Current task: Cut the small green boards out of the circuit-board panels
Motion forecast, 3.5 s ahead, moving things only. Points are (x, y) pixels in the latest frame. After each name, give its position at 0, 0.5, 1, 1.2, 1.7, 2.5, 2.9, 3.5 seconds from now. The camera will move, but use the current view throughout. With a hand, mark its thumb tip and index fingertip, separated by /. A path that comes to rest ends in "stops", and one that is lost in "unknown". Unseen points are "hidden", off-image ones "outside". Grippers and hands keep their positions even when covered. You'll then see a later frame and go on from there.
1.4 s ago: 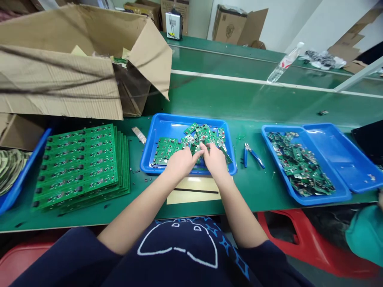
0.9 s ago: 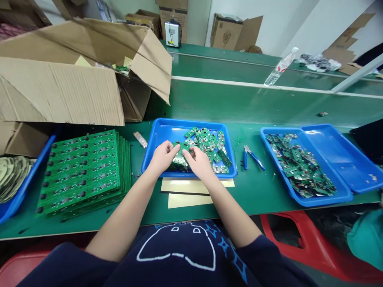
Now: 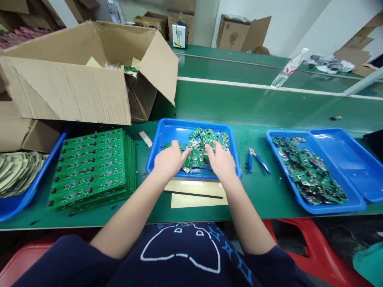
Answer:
small green circuit-board section: (168, 150) (175, 155) (184, 150) (187, 152) (190, 153) (196, 158) (181, 162) (184, 156)
left hand: (190, 151)/(175, 149) (172, 156)/(164, 149) (181, 147)/(180, 149) (185, 147)/(184, 149) (188, 147)/(183, 150) (195, 151)/(183, 152) (181, 155)/(172, 157) (181, 148)/(181, 154)
right hand: (206, 147)/(212, 145) (173, 142)/(177, 143) (194, 138)/(195, 146) (192, 144)/(199, 153) (198, 142)/(196, 154) (208, 147)/(211, 150) (189, 155)/(191, 160) (187, 150)/(192, 157)

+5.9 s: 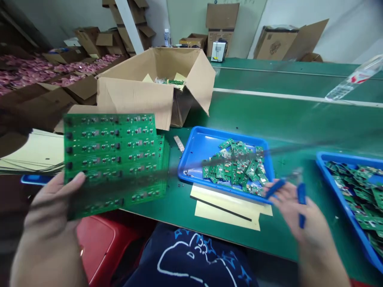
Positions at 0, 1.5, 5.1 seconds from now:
blue-handled cutting pliers: (291, 190) (232, 192) hidden
right hand: (283, 196)/(274, 182) (235, 192)/(224, 188) (237, 64)/(236, 66)

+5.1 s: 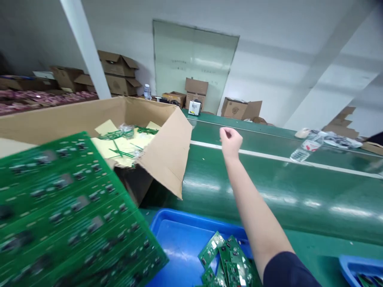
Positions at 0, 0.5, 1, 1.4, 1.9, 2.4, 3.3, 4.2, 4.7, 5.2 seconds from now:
large green circuit-board panel: hidden (55, 271) outside outside outside outside outside outside hidden hidden
right hand: (221, 131)/(219, 131) (193, 160)/(193, 164) outside/(281, 286) outside unknown

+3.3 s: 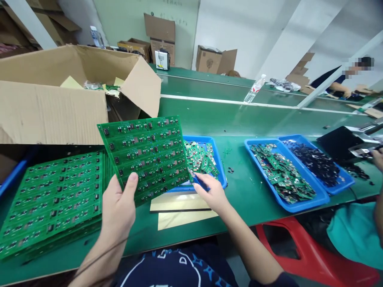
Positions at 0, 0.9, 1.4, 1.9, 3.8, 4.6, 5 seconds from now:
blue-handled cutting pliers: (199, 182) (198, 169) (198, 162) (197, 157) (87, 73) (141, 173) (129, 174)
large green circuit-board panel: (147, 158) (152, 164) (155, 167) (154, 171) (35, 176) (26, 176) (21, 178)
right hand: (195, 185)/(192, 175) (197, 174)/(191, 165) (194, 166)/(192, 156) (193, 159)/(190, 153) (108, 86)/(116, 88) (154, 178)/(146, 168) (147, 180)/(139, 174)

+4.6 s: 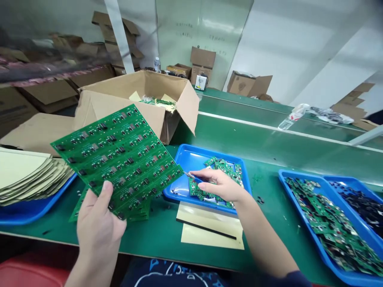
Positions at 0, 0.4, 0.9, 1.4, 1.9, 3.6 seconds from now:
blue-handled cutting pliers: (196, 179) (189, 177) (184, 178) (184, 177) (184, 179) (180, 122)
large green circuit-board panel: (119, 160) (115, 161) (104, 157) (105, 158) (109, 161) hidden
left hand: (110, 180)/(107, 171) (107, 180)/(103, 170) (100, 179)/(92, 166) (101, 179)/(96, 170) (104, 177)/(102, 170) unknown
right hand: (198, 186)/(189, 174) (192, 186)/(182, 178) (184, 184)/(177, 176) (185, 183)/(177, 179) (185, 186)/(177, 179) (172, 127)/(172, 126)

